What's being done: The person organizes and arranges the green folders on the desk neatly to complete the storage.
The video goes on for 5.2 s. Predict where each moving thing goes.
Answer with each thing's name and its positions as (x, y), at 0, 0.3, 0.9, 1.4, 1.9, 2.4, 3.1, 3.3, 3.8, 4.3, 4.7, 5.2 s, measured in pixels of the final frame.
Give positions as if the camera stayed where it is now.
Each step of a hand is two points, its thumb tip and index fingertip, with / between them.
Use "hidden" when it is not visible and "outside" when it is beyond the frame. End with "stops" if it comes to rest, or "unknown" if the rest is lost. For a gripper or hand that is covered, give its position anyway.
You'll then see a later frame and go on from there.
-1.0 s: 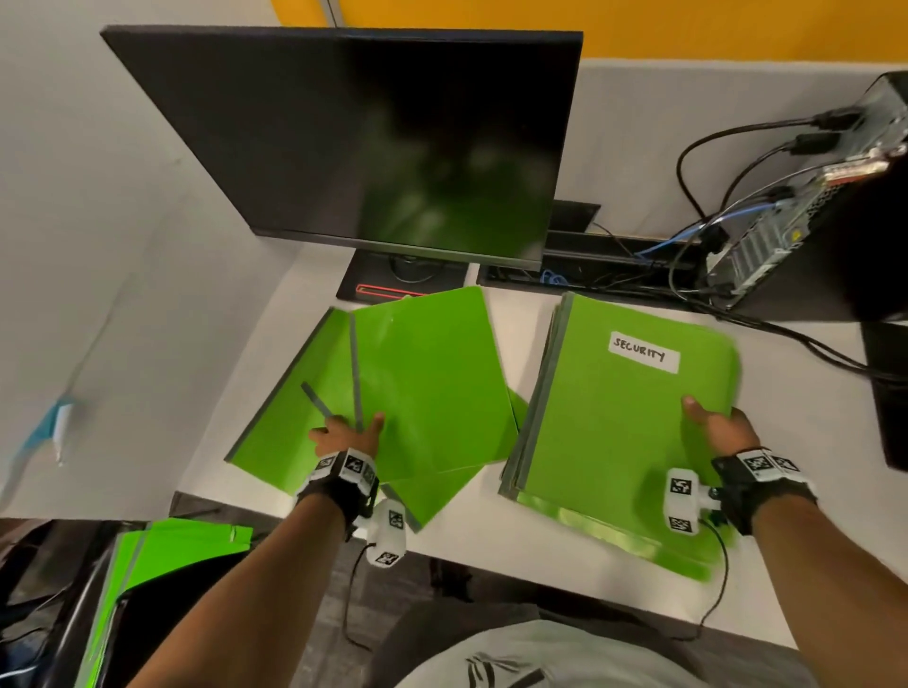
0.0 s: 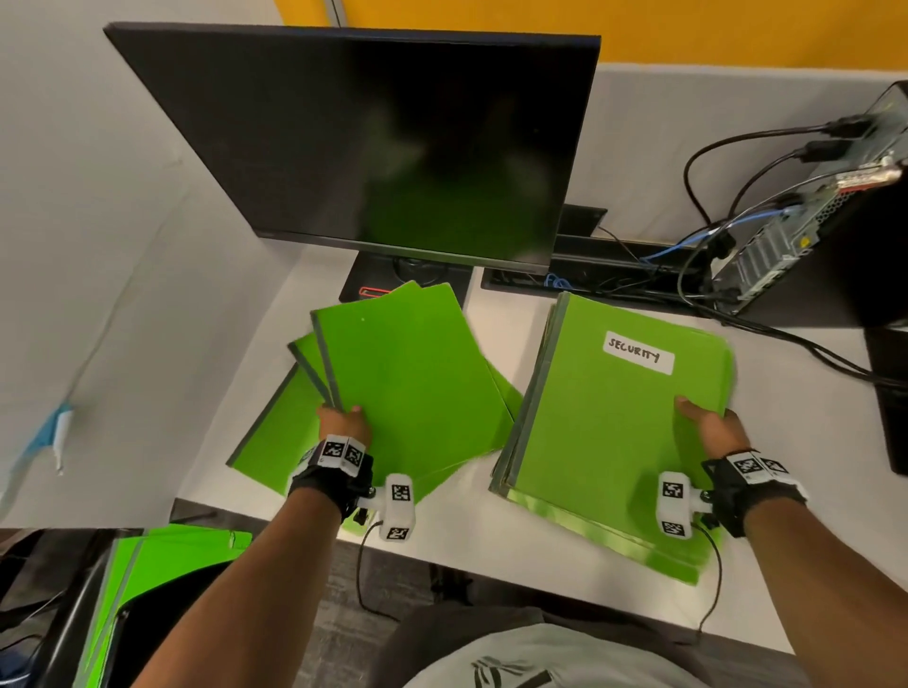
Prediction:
bunch of plain green folders: (390, 397) (362, 391) (373, 422) (348, 385) (385, 325) (546, 411) (578, 439) (576, 440) (594, 451) (588, 458) stops
green folder stack labeled SECURITY: (613, 428) (597, 425) (570, 428) (569, 428) (564, 429) (646, 445) hidden hidden hidden hidden hidden hidden
left hand: (353, 411)/(340, 418) (305, 365)/(266, 355) (333, 410)/(282, 392) (294, 399)/(304, 383) (311, 315)/(326, 280) (495, 399)/(480, 342) (547, 416)/(497, 361) (530, 341)/(517, 303) (563, 338)/(548, 324) (564, 337)/(564, 333) (569, 337)/(567, 339) (623, 350)/(610, 337)
right hand: (675, 401)/(687, 408) (655, 391)/(666, 394) (631, 399)/(652, 407) (629, 398)/(644, 403) (622, 398)/(639, 400) (681, 383)/(662, 402) (648, 384)/(676, 400) (648, 384)/(672, 399) (660, 372)/(677, 374) (655, 388)/(689, 377) (656, 375)/(698, 360) (653, 378)/(694, 358)

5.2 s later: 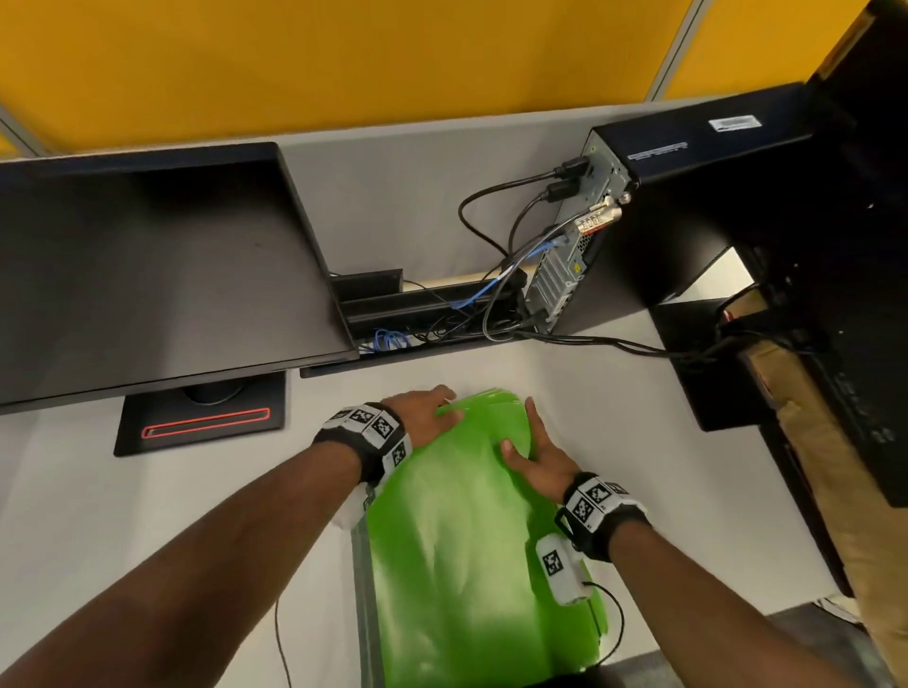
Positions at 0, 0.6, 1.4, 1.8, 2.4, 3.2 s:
bunch of plain green folders: (468, 546) (470, 558) (472, 544) (598, 492) (646, 506) (620, 503)
left hand: (462, 413)/(450, 396) (492, 420)/(500, 382) (403, 433)/(375, 429) (541, 405)/(521, 390) (603, 403)/(545, 425) (566, 429)/(517, 421)
right hand: (496, 436)/(528, 394) (510, 427)/(533, 396) (512, 439)/(519, 429) (660, 401)/(660, 391) (676, 405)/(689, 410) (657, 415)/(686, 402)

